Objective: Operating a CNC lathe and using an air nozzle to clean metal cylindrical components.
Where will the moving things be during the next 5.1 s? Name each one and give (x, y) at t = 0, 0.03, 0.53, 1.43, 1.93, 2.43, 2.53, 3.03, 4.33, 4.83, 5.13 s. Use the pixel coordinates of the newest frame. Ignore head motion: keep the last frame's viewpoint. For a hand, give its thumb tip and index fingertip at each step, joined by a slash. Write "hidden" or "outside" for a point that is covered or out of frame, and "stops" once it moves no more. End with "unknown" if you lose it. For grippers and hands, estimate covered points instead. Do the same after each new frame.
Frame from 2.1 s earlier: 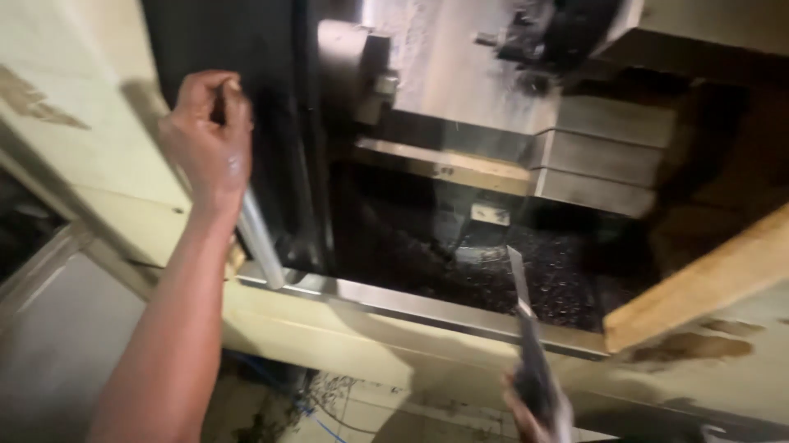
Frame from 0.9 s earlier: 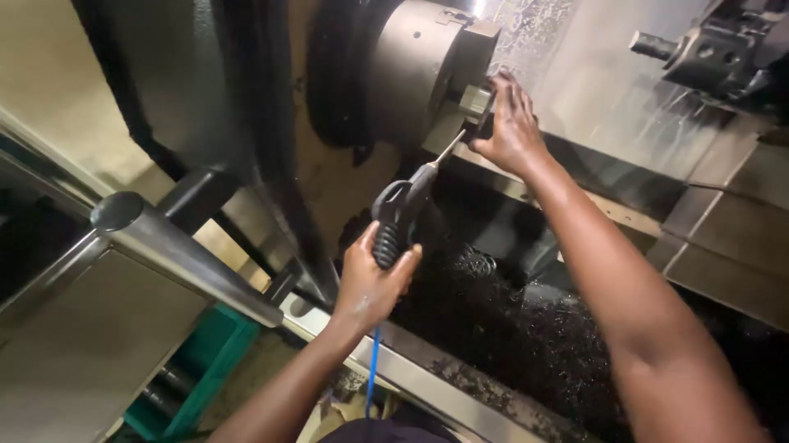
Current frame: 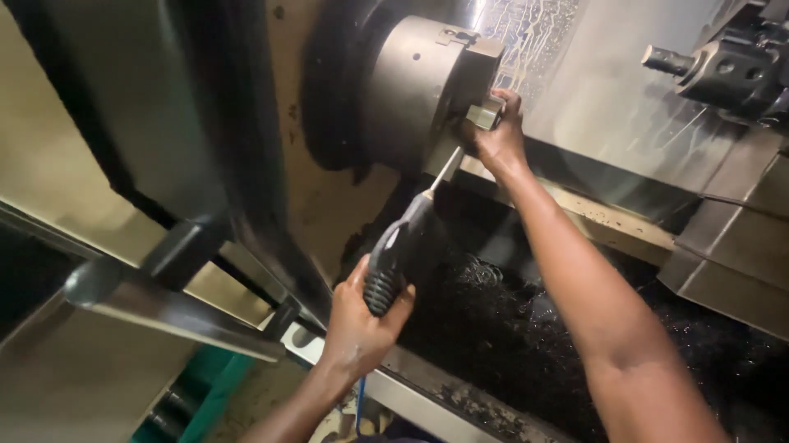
black air gun with blue hose: (394, 250) (392, 253) (392, 277) (447, 346) outside outside outside outside outside outside outside
shiny steel ring: (486, 113) (486, 114) (488, 117) (537, 273) (194, 346) outside outside hidden hidden hidden hidden
left hand: (411, 291)/(401, 269) (410, 293)/(399, 275) (402, 318)/(395, 293) (419, 398)/(431, 357) unknown
right hand: (462, 120)/(496, 92) (463, 122)/(496, 94) (465, 122)/(495, 92) (524, 278)/(532, 253) (201, 380)/(201, 308) outside outside outside outside outside outside

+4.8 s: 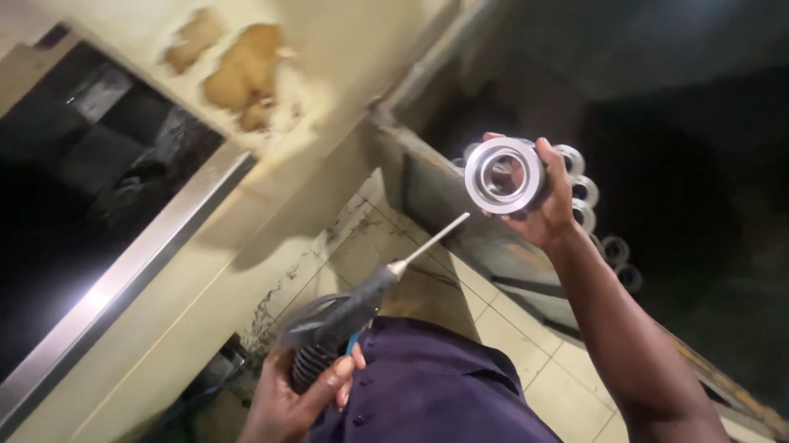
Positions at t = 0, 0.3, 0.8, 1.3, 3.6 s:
black air gun with blue hose: (335, 322) (202, 364) outside outside hidden
shiny steel ring: (504, 176) (353, 186) (124, 227) outside outside
left hand: (349, 365)/(353, 324) (223, 414)/(238, 412) outside outside unknown
right hand: (545, 138)/(487, 144) (372, 142)/(327, 154) (99, 186)/(98, 202) outside outside

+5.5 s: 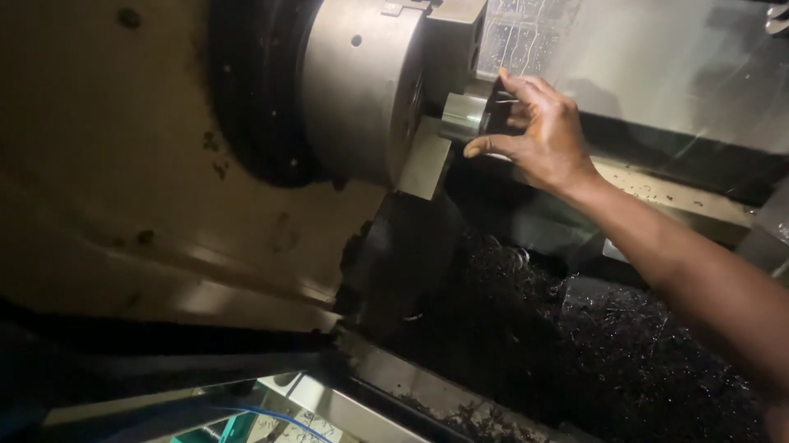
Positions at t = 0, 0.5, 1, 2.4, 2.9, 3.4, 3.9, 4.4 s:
black air gun with blue hose: hidden hidden outside (26, 215) (196, 286) (451, 393) outside hidden
black sliding lathe door with bar handle: (86, 357) (86, 357) (86, 357) (141, 298) (241, 322) (397, 360) (676, 427) outside
right hand: (466, 150)/(494, 72) (462, 149)/(500, 66) (466, 134)/(503, 62) outside unknown

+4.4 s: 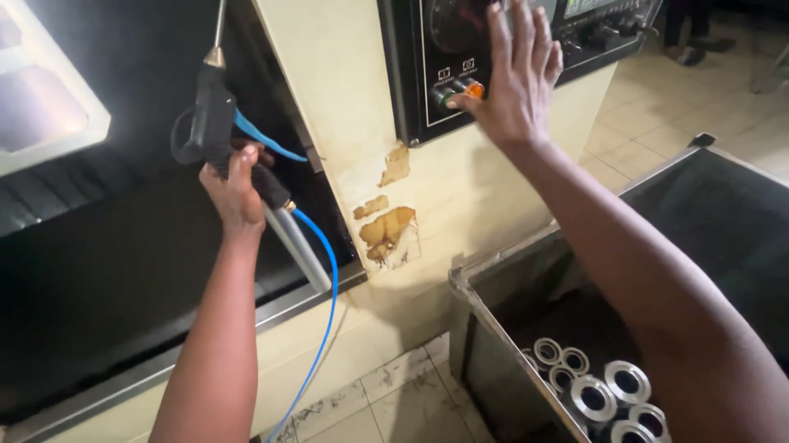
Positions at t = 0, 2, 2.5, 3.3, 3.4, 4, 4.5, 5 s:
black air gun with blue hose: (216, 123) hidden outside (388, 416) (383, 398) (334, 405) (270, 390) (303, 433)
shiny steel ring: hidden outside (121, 436) (229, 337) (223, 340) (186, 360) (176, 380) (149, 387)
black sliding lathe door with bar handle: (136, 197) (177, 293) stops
left hand: (250, 153)/(256, 152) outside (133, 433)/(130, 421) (204, 322)/(227, 316) (184, 323)/(222, 316) (139, 356)/(170, 326) (121, 377)/(154, 342) (87, 390)/(127, 351)

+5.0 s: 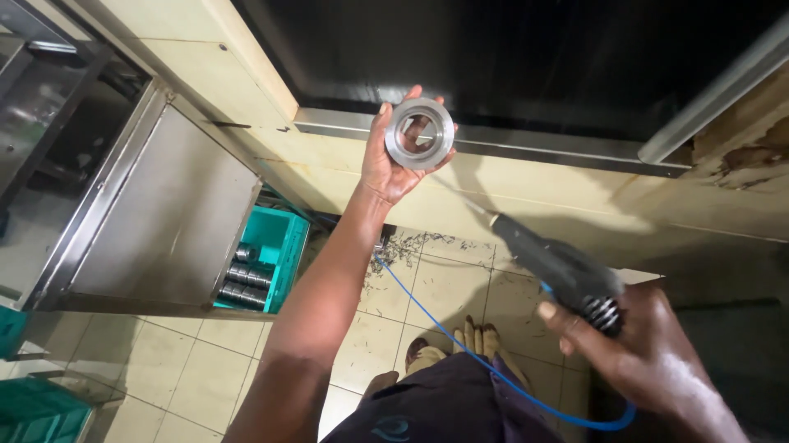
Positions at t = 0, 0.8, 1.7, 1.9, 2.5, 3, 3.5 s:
black air gun with blue hose: (561, 271) (662, 308) (589, 288) (588, 277) (580, 276) (539, 273) (553, 272)
shiny steel ring: (419, 134) (446, 141) (360, 124) (336, 141) (317, 158) (324, 181) (329, 187)
left hand: (383, 104)/(416, 89) (432, 136)/(440, 120) (352, 123)/(343, 90) (354, 126)/(350, 114) (347, 143)/(347, 159) (365, 170)/(372, 166) (372, 179)/(377, 171)
right hand: (546, 308)/(559, 292) (640, 360)/(640, 306) (573, 331)/(567, 286) (578, 319)/(574, 276) (655, 273)/(629, 258) (535, 313)/(546, 287) (537, 324)/(552, 277)

